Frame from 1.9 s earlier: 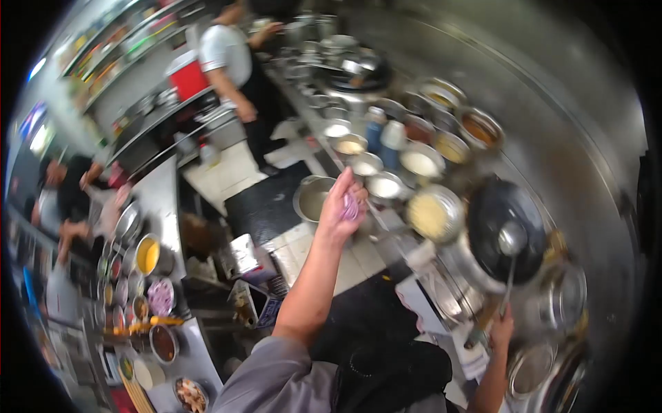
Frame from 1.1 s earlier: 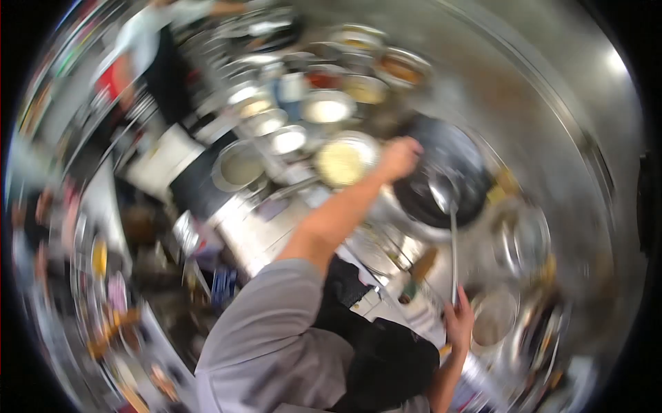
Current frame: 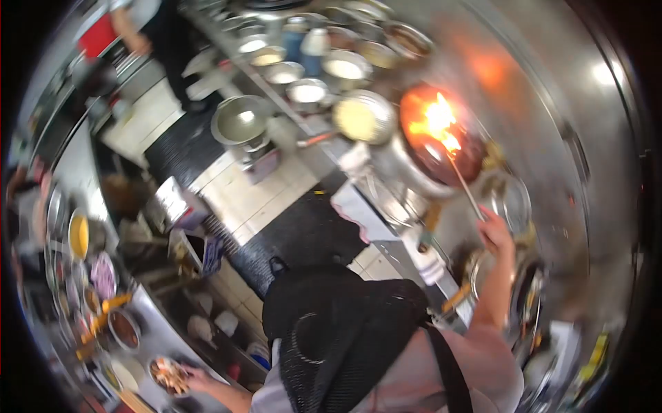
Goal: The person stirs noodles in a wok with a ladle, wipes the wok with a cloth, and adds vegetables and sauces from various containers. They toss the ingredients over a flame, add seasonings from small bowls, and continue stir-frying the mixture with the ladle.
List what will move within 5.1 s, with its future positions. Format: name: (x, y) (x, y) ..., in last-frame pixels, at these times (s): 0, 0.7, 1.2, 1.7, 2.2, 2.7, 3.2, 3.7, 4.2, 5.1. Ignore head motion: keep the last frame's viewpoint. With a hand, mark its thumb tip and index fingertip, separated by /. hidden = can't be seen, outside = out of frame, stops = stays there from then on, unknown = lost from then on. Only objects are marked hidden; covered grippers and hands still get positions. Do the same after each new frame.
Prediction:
long steel ladle with wooden handle: (461, 182) (477, 188) (494, 205) (475, 163) (394, 40) (368, 34) (381, 26) (473, 141) (467, 185) (464, 158)
small steel ingredient bowl: (170, 375) (402, 154) (487, 113) (323, 114) (180, 372) hidden hidden hidden hidden hidden
white cloth: (355, 158) (355, 158) (355, 158) (355, 158) (355, 158) (355, 158) (355, 158) (355, 158) (358, 158) (415, 153)
left hand: (182, 360)/(179, 368) (382, 171)/(374, 154) (458, 111)/(463, 108) (310, 138)/(296, 127) (194, 352)/(198, 367) (165, 305)/(169, 325) (177, 217)/(170, 220) (330, 164)/(326, 156) (364, 168)/(354, 149) (418, 141)/(423, 150)
right hand: (478, 221)/(478, 204) (472, 233)/(479, 217) (498, 251)/(502, 235) (470, 220)/(478, 204) (393, 59)/(395, 53) (368, 44)/(368, 44) (383, 37)/(383, 38) (479, 174)/(478, 169) (483, 232)/(483, 212) (453, 180)/(461, 176)

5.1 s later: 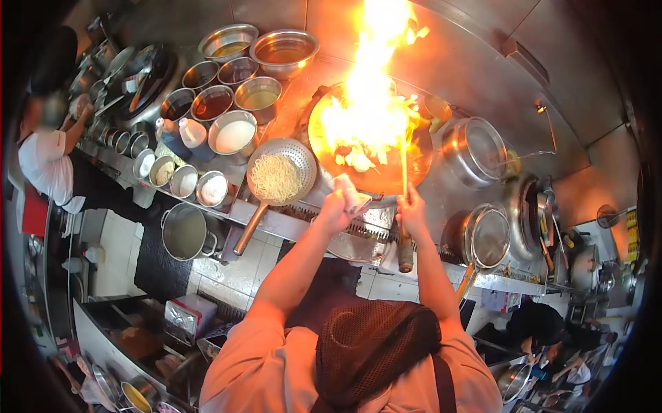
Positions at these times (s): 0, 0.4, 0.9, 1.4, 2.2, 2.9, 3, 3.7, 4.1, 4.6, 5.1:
long steel ladle with wooden handle: (403, 160) (436, 187) (422, 224) (418, 216) (270, 199) (198, 255) (190, 262) (190, 275) (349, 223) (434, 176) (281, 100)
white cloth: (346, 190) (355, 192) (370, 217) (369, 201) (279, 303) (191, 363) (189, 360) (205, 341) (286, 286) (291, 227) (292, 228)
left hand: (342, 177)/(354, 180) (367, 187)/(367, 186) (376, 208)/(378, 208) (374, 188)/(375, 188) (269, 295)/(277, 287) (184, 361)/(183, 353) (183, 359)/(182, 350) (202, 340)/(197, 329) (282, 280)/(279, 269) (293, 228)/(276, 215) (215, 166)/(178, 163)
right hand: (402, 195)/(409, 181) (448, 241)/(453, 221) (465, 269)/(458, 244) (456, 277)/(456, 253) (335, 273)/(329, 248) (212, 271)/(215, 267) (204, 274)/(207, 275) (225, 291)/(225, 291) (388, 248)/(385, 249) (457, 232)/(459, 211) (326, 165)/(326, 141)

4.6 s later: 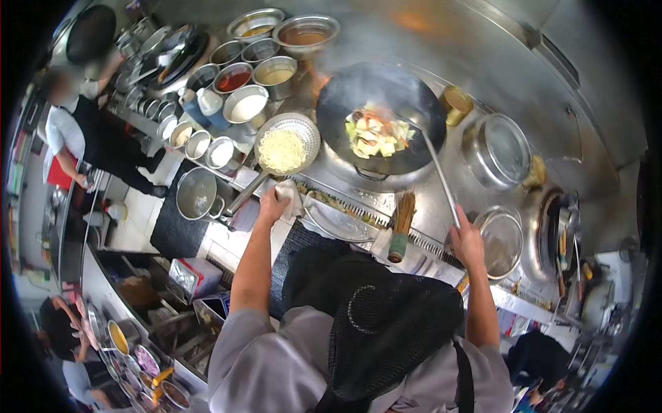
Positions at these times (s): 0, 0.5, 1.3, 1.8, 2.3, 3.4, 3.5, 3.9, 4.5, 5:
long steel ladle with wooden handle: (434, 160) (279, 72) (199, 70) (199, 67) (199, 70) (403, 160) (403, 165) (427, 162) (237, 48) (220, 58)
half-full sauce bottle with pale top: (213, 107) (213, 107) (209, 108) (186, 109) (183, 117) (319, 132) (335, 131) (297, 114) (207, 109) (210, 113)
left hand: (290, 198)/(277, 185) (221, 130)/(189, 125) (217, 107)/(197, 106) (195, 106)/(171, 106) (192, 114)/(169, 113) (340, 135)/(328, 126) (355, 136)/(343, 125) (304, 104)/(297, 85) (214, 106)/(193, 101) (192, 110)/(173, 97)
right hand: (455, 225)/(459, 203) (310, 132)/(316, 110) (209, 83)/(220, 75) (210, 82)/(220, 73) (210, 87)/(219, 75) (420, 241)/(427, 217) (416, 245)/(422, 220) (441, 240)/(447, 214) (248, 79)/(257, 65) (222, 69)/(233, 60)

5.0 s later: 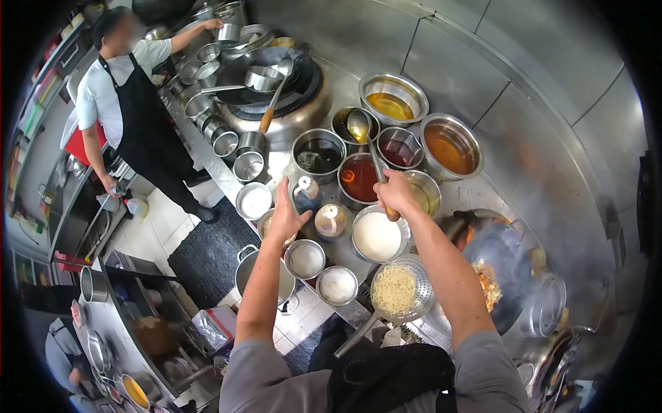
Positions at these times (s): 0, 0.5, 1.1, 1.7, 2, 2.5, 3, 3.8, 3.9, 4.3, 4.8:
long steel ladle with wooden handle: (373, 158) (377, 160) (388, 164) (503, 319) (502, 340) (516, 330) (494, 336) (514, 365) (506, 383) (509, 345) (515, 321)
full dark sauce bottle: (305, 194) (305, 194) (299, 190) (354, 244) (437, 296) (463, 310) (348, 285) (310, 189) (313, 202) stops
left hand: (307, 208)/(282, 175) (318, 210)/(294, 176) (316, 200)/(286, 179) (355, 253)/(352, 199) (456, 301)/(450, 274) (472, 312)/(467, 279) (350, 280)/(322, 236) (320, 189)/(291, 174) (315, 186)/(293, 173) (407, 319)/(411, 301) (447, 388)/(455, 376)
right hand: (377, 184)/(386, 168) (380, 191)/(388, 176) (406, 200)/(398, 185) (486, 367)/(499, 350) (485, 393)/(495, 378) (496, 375)/(508, 361) (484, 378)/(489, 364) outside/(523, 403) outside/(515, 409) (484, 377)/(497, 368) (498, 352)/(506, 340)

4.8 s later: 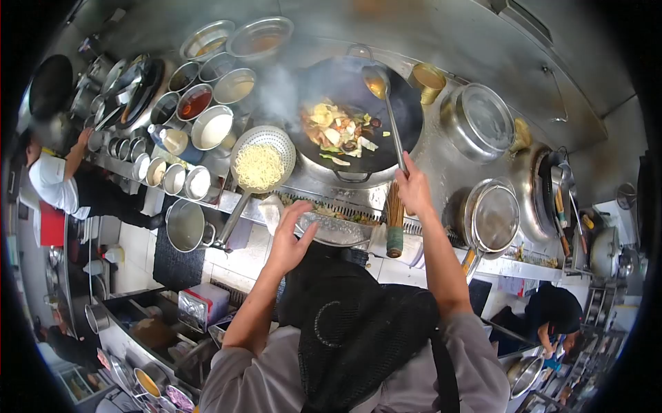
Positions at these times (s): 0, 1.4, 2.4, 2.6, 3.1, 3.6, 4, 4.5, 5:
long steel ladle with wooden handle: (392, 124) (137, 275) (110, 268) (106, 263) (101, 247) (101, 239) (104, 236) (105, 248) (113, 241)
small metal seasoning spoon: hidden hidden (151, 176) (158, 174) (163, 161) (163, 161) (172, 175) (184, 174) (194, 168)
left hand: (316, 225)/(311, 205) (110, 278)/(126, 289) (95, 273)/(103, 278) (91, 269)/(99, 274) (86, 251)/(94, 257) (85, 242)/(93, 247) (86, 241)/(94, 245) (87, 254)/(96, 258) (94, 248)/(103, 253)
right hand: (399, 169)/(405, 153) (204, 164)/(202, 150) (150, 168)/(156, 169) (158, 164)/(162, 167) (168, 151)/(171, 152) (169, 148)/(171, 151) (172, 163)/(177, 166) (189, 162)/(192, 166) (198, 154)/(202, 158)

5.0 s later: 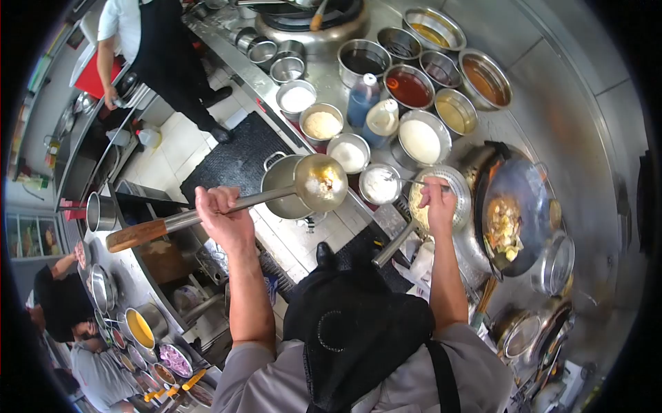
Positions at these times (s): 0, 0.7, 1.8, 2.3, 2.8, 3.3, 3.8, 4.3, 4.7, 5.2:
long steel ladle with wooden handle: (248, 201) (255, 206) (254, 209) (275, 211) (309, 217) (539, 280) (528, 262) (524, 273) (528, 259) (527, 268)
small metal seasoning spoon: (410, 181) (425, 204) (421, 203) (418, 197) hidden hidden hidden hidden hidden hidden
perforated steel strainer of noodles: (443, 200) (443, 200) (443, 200) (443, 200) (443, 200) (443, 200) (427, 194) (455, 208) (450, 208) (462, 194)
left hand: (196, 188)/(213, 206) (201, 190)/(218, 211) (200, 195)/(218, 216) (225, 190)/(240, 208) (280, 206)/(279, 212) (478, 260)/(492, 249) (398, 260)/(388, 252) (436, 282)/(433, 279) (426, 295)/(423, 289) (440, 290)/(437, 285)
right hand: (433, 177)/(424, 177) (442, 208)/(433, 204) (441, 205)/(432, 202) (441, 203)/(432, 199) (427, 294)/(410, 268) (527, 310)/(522, 310) (521, 292)/(518, 289) (520, 297)/(512, 292) (515, 292)/(514, 286) (515, 294)/(516, 284)

